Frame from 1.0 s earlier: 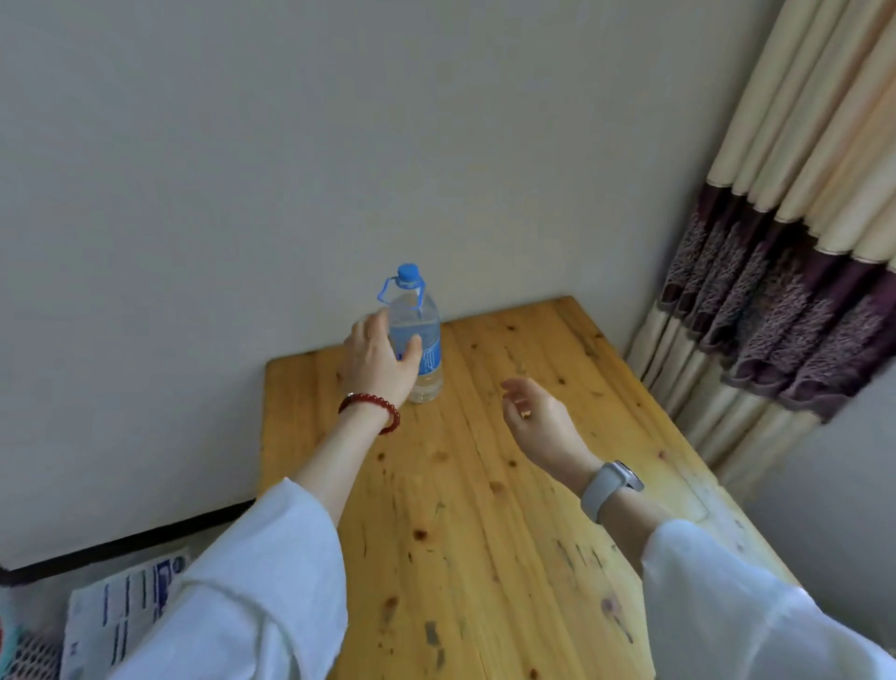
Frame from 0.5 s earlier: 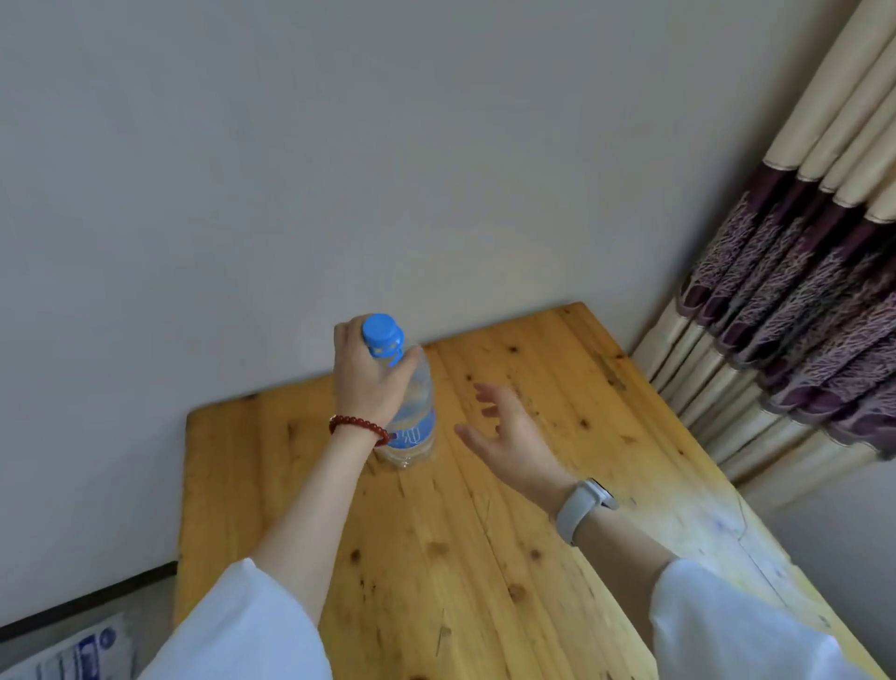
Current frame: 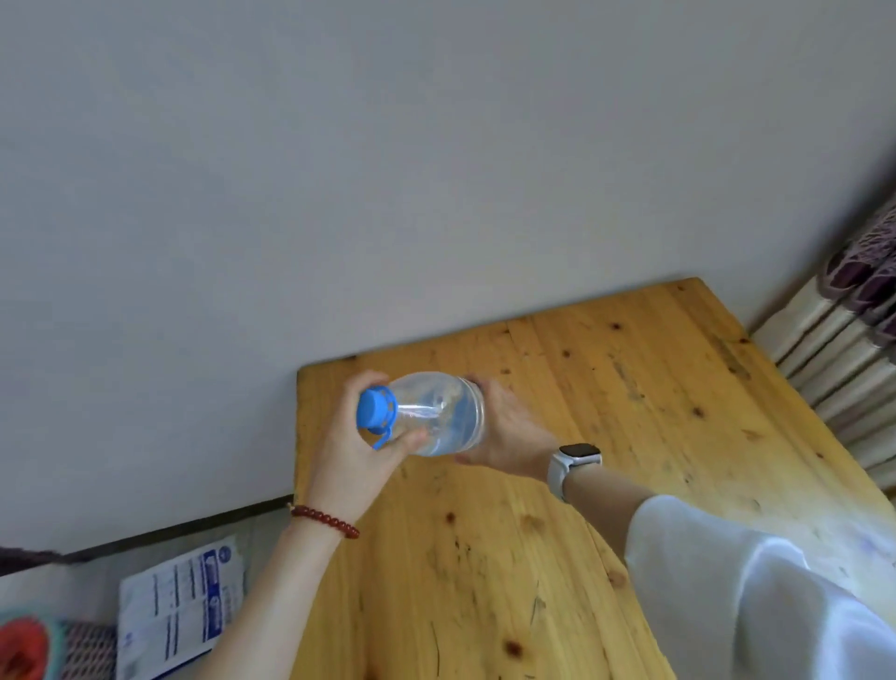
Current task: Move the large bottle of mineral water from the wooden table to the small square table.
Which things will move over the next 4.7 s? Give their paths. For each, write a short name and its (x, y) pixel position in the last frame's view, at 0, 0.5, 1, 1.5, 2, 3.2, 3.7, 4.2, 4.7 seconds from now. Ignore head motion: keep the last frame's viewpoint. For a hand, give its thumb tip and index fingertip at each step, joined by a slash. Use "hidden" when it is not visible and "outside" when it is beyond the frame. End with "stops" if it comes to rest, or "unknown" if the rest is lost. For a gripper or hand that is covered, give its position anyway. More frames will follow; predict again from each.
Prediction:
large clear water bottle with blue cap: (427, 414) (482, 548) outside hidden hidden hidden hidden hidden hidden
left hand: (432, 435)/(397, 383) (451, 545)/(433, 507) outside unknown
right hand: (449, 456)/(463, 373) (497, 590)/(514, 474) outside unknown

